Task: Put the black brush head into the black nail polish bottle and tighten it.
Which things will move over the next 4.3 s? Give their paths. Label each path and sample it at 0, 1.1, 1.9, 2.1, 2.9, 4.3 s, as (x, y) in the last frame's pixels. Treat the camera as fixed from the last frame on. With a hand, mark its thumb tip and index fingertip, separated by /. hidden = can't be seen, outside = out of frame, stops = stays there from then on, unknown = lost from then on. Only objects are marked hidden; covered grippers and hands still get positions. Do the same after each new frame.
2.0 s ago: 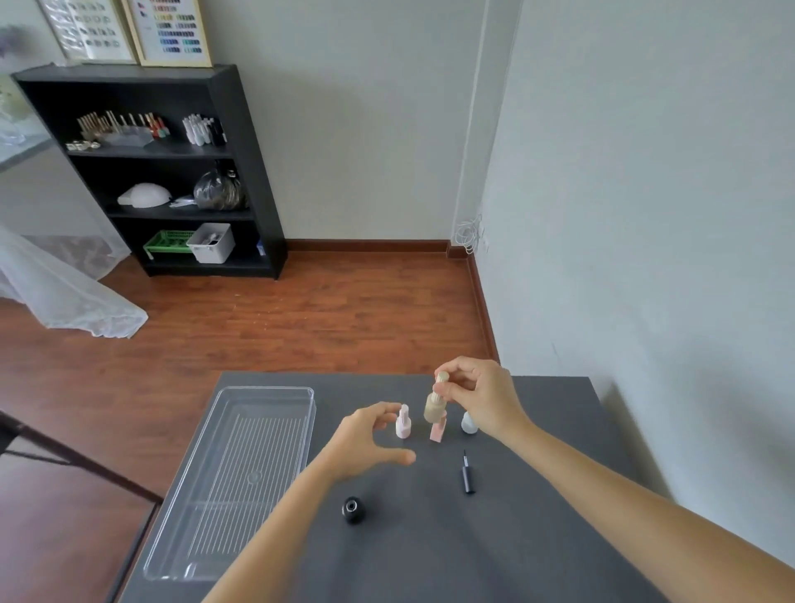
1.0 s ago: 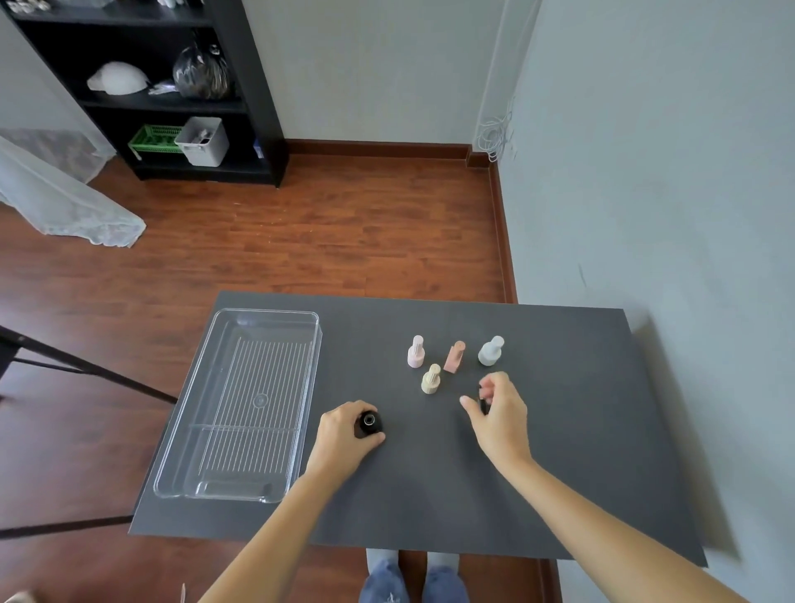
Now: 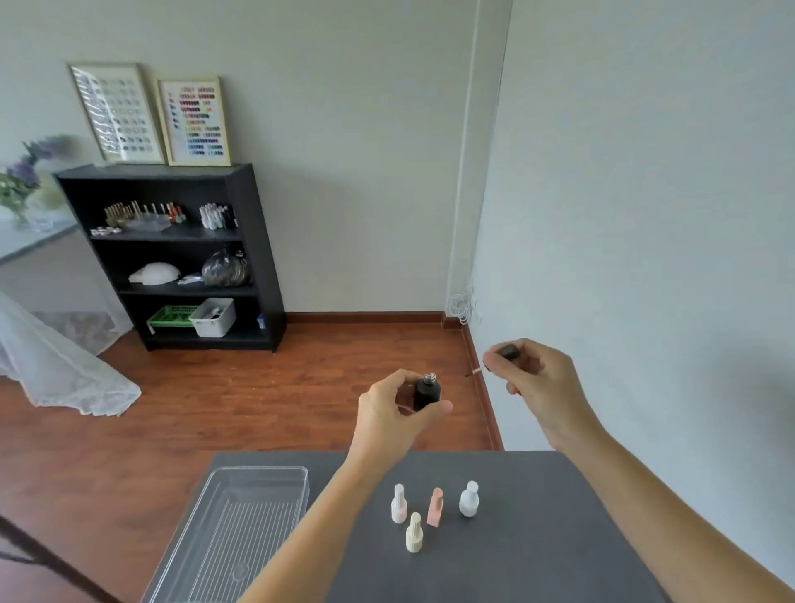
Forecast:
black nail polish bottle: (426, 393) (463, 318) (472, 323) (467, 323) (471, 328) (486, 338)
black brush cap: (503, 354) (476, 273) (485, 289) (477, 290) (483, 296) (492, 309)
left hand: (451, 405)/(437, 393) (488, 317)/(476, 309) (496, 326)/(484, 315) (490, 324)/(479, 315) (492, 331)/(482, 321) (503, 340)/(499, 332)
right hand: (485, 357)/(488, 362) (452, 287)/(475, 278) (460, 274)/(481, 275) (480, 289)/(458, 271) (459, 291)/(492, 291) (487, 301)/(481, 297)

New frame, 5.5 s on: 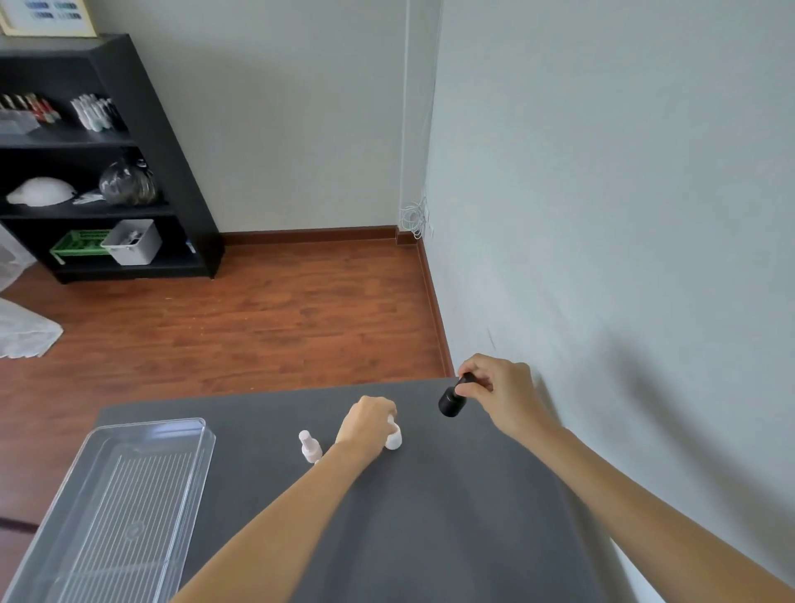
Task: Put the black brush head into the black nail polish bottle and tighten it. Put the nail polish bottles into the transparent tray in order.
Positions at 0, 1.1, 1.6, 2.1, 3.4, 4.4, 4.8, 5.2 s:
beige nail polish bottle: (325, 476) (325, 476) (325, 476) hidden (258, 444) (147, 440) stops
black nail polish bottle: (452, 402) (171, 439) (191, 441) stops
black brush cap: (467, 380) (164, 421) (180, 428) hidden hidden hidden hidden hidden
white nail polish bottle: (393, 435) (133, 441) (162, 441) hidden hidden (164, 444) stops
pale pink round nail polish bottle: (311, 448) (311, 448) (311, 448) hidden (219, 444) (130, 444) stops
left hand: (379, 427)/(390, 428) (123, 436)/(133, 427) (152, 436)/(167, 425) (182, 415)/(181, 383) (194, 434)/(205, 431) (102, 433)/(118, 431) (107, 436)/(117, 436) (93, 462)/(100, 437)
right hand: (460, 390)/(460, 383) (165, 431)/(163, 419) (182, 435)/(180, 426) (210, 405)/(205, 390) (256, 427)/(244, 432) (135, 428)/(135, 430) (137, 428)/(139, 427) (152, 428)/(165, 412)

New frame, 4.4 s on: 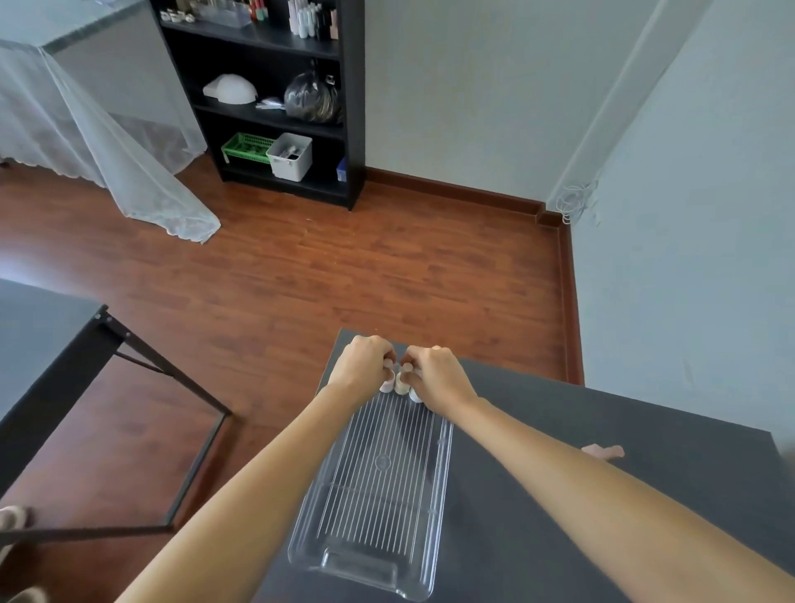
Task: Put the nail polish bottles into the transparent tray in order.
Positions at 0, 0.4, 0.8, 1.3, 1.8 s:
coral pink square nail polish bottle: (601, 453) (601, 453) (601, 453) (599, 464) (522, 433)
left hand: (378, 365)/(388, 367) (378, 369)/(386, 372) (380, 393)/(382, 370) (401, 513)/(374, 465) (397, 504)/(378, 466)
right hand: (411, 372)/(408, 372) (409, 371)/(408, 370) (440, 381)/(443, 366) (607, 442)/(606, 429) (541, 424)/(534, 421)

